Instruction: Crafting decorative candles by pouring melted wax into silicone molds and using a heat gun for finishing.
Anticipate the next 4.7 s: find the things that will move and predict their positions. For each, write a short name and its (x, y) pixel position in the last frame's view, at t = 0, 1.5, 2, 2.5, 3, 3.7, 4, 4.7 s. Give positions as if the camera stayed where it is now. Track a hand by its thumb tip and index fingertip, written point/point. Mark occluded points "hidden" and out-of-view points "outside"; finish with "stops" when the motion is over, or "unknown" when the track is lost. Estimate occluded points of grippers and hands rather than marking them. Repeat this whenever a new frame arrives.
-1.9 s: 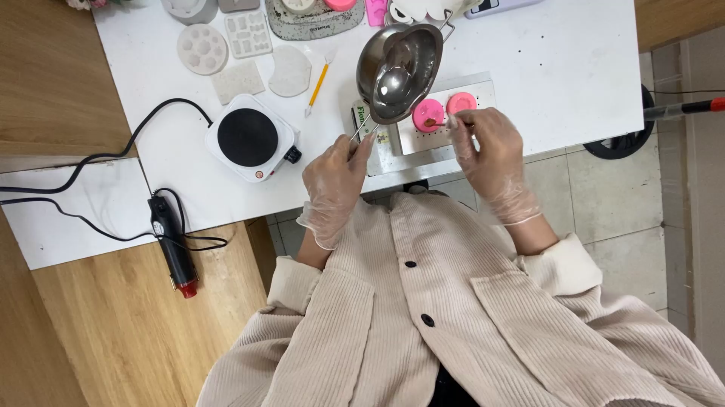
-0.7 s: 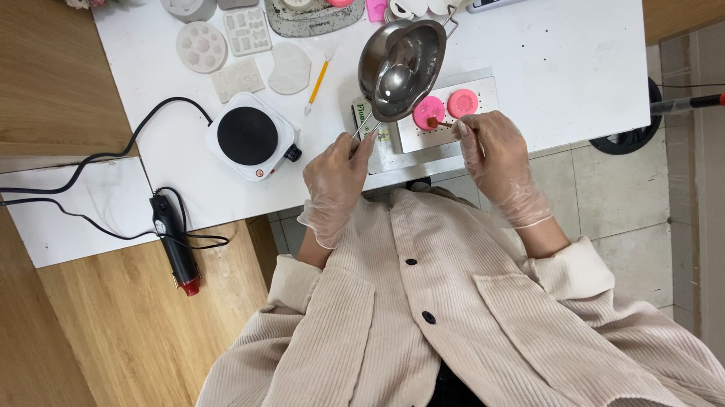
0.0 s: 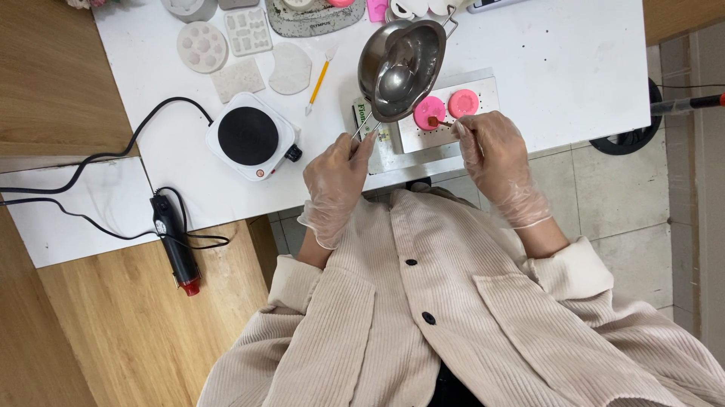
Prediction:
small gold spoon: (452, 124) (449, 104) (447, 104) (447, 106) (453, 107) stops
right hand: (455, 128)/(460, 127) (463, 91)/(464, 99) (459, 89)/(460, 96) (458, 93)/(459, 96) (470, 89)/(470, 100) (475, 81)/(473, 94) (469, 81)/(468, 91) (475, 85)/(473, 97)

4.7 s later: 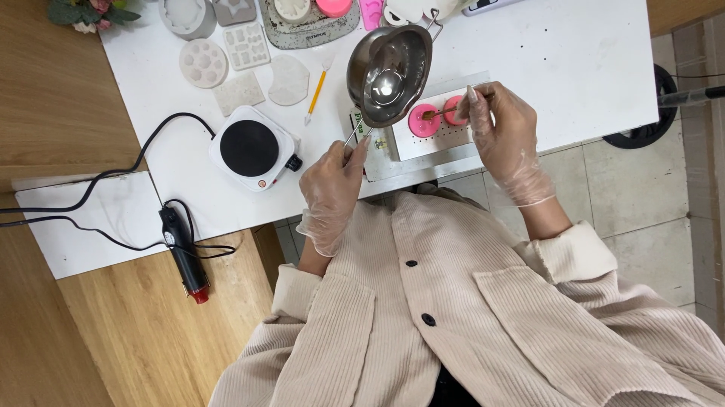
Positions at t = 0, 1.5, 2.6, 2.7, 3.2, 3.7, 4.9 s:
steel melting pot: (390, 76) (390, 76) (391, 77) (392, 77) (392, 75) (393, 76) (371, 86)
small gold spoon: (451, 110) (460, 112) (453, 112) (454, 110) (459, 111) (464, 109) (478, 120)
left hand: (366, 144)/(349, 165) (366, 145)/(349, 166) (367, 146)/(349, 167) (368, 146)/(349, 166) (368, 145)/(350, 165) (368, 145)/(351, 166) (369, 158)/(360, 185)
right hand: (468, 92)/(468, 103) (479, 95)/(478, 106) (463, 96)/(467, 104) (466, 92)/(469, 101) (481, 89)/(481, 101) (489, 85)/(486, 102) (470, 68)/(451, 81)

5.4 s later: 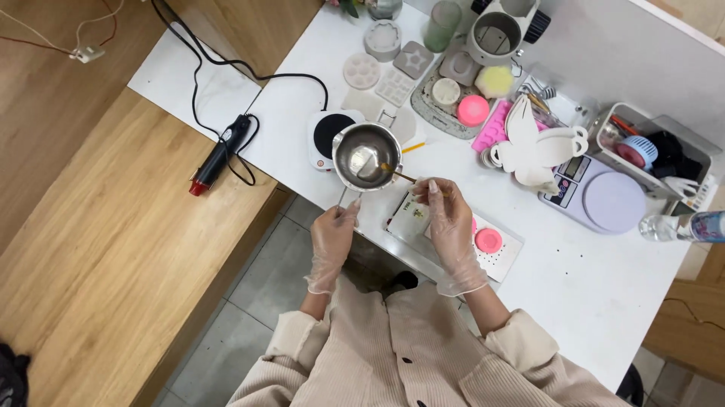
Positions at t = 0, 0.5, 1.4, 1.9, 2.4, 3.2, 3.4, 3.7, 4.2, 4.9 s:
steel melting pot: (367, 156) (337, 125) (351, 114) stops
small gold spoon: (404, 176) (367, 137) (365, 125) stops
translucent white cylindrical mold: hidden hidden outside outside outside outside outside outside (276, 152) (438, 270)
left hand: (359, 204)/(353, 225) (334, 164)/(334, 186) (191, 92)/(192, 107) unknown
right hand: (431, 187)/(421, 187) (393, 139)/(383, 144) (449, 123)/(454, 113) outside outside outside outside outside (247, 161)/(244, 90) (423, 275)/(467, 247)

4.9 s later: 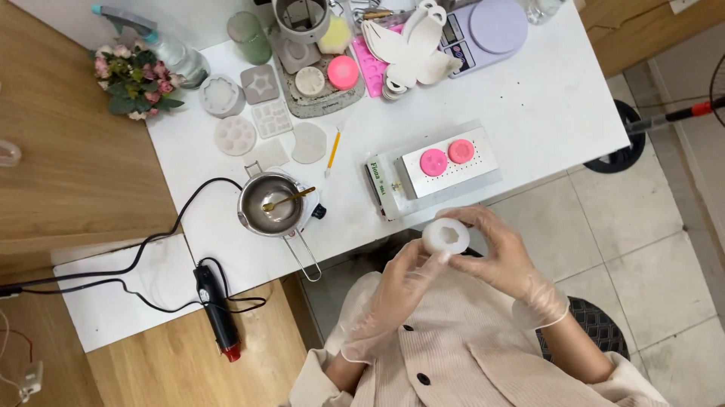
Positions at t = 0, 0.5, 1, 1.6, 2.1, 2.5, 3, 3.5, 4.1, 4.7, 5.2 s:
translucent white cylindrical mold: (446, 237) (511, 156) (498, 127) (386, 155) outside outside hidden hidden hidden hidden hidden
large round pink flower mold: outside outside outside outside outside outside outside outside outside (240, 332) (431, 251)
left hand: (441, 255)/(439, 243) (468, 186)/(448, 145) (466, 149)/(436, 113) (375, 296)/(326, 325) outside outside outside (223, 369)/(174, 403) (232, 379)/outside outside/(194, 350) (420, 288)/(413, 251)
right hand: (447, 261)/(449, 214) (505, 170)/(522, 135) (504, 140)/(507, 103) (398, 195)/(375, 152) unknown

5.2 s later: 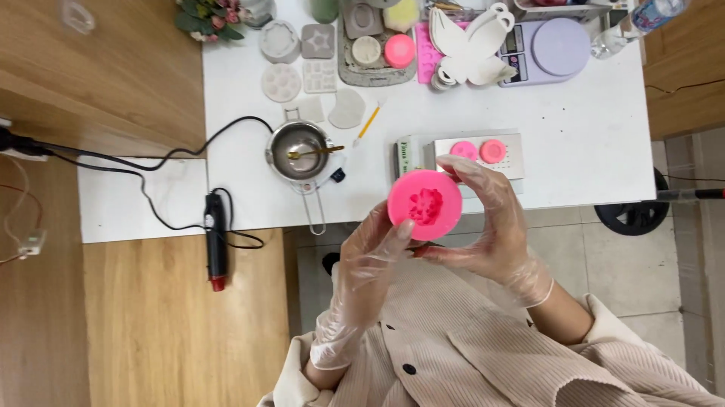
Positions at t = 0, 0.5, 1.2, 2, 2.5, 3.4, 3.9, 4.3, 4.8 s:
small round pink mold: (463, 151) (463, 151) (463, 151) (463, 151) (451, 158) (473, 165) (471, 155) stops
small round coral mold: (493, 150) (493, 150) (472, 159) (495, 137) stops
large round pink flower mold: (425, 205) (402, 224) (411, 223) (416, 212) (399, 197) (432, 159) (440, 148) stops
left hand: (405, 222)/(407, 194) (411, 233)/(407, 223) (418, 231)/(412, 222) (418, 218)/(407, 209) (398, 204)/(389, 197) (428, 159)/(405, 144) (419, 168)/(397, 144) (347, 230)/(313, 228) (274, 225)/(295, 219)
right hand: (418, 250)/(464, 166) (472, 186)/(486, 136) (462, 173)/(483, 137) (462, 175)/(485, 133) (442, 174)/(447, 132) (469, 182)/(473, 140) (473, 189)/(477, 147) (449, 197)/(440, 155) (335, 152)/(327, 117)

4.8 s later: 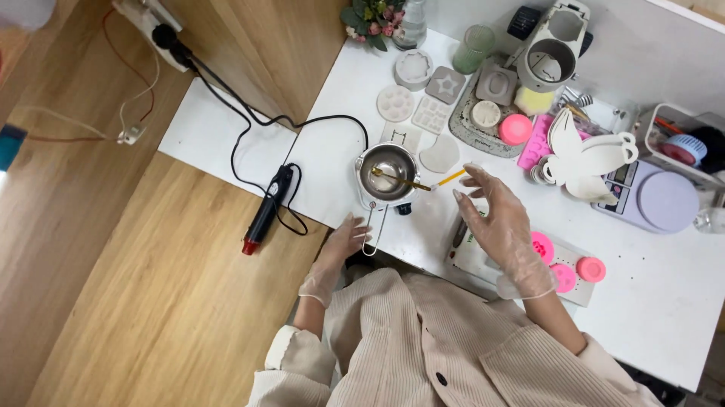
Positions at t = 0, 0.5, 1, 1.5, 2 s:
black heat gun with red tip: (267, 209) (267, 209) (267, 209) (271, 194) (264, 198)
left hand: (349, 217)/(364, 221) (356, 178)/(390, 200) (363, 176)/(392, 205) (306, 186)/(284, 169) (261, 184)/(269, 191)
right hand: (459, 198)/(471, 165) (428, 192)/(446, 175) (433, 205)/(451, 189) (422, 180)/(437, 157) (391, 207)/(388, 191)

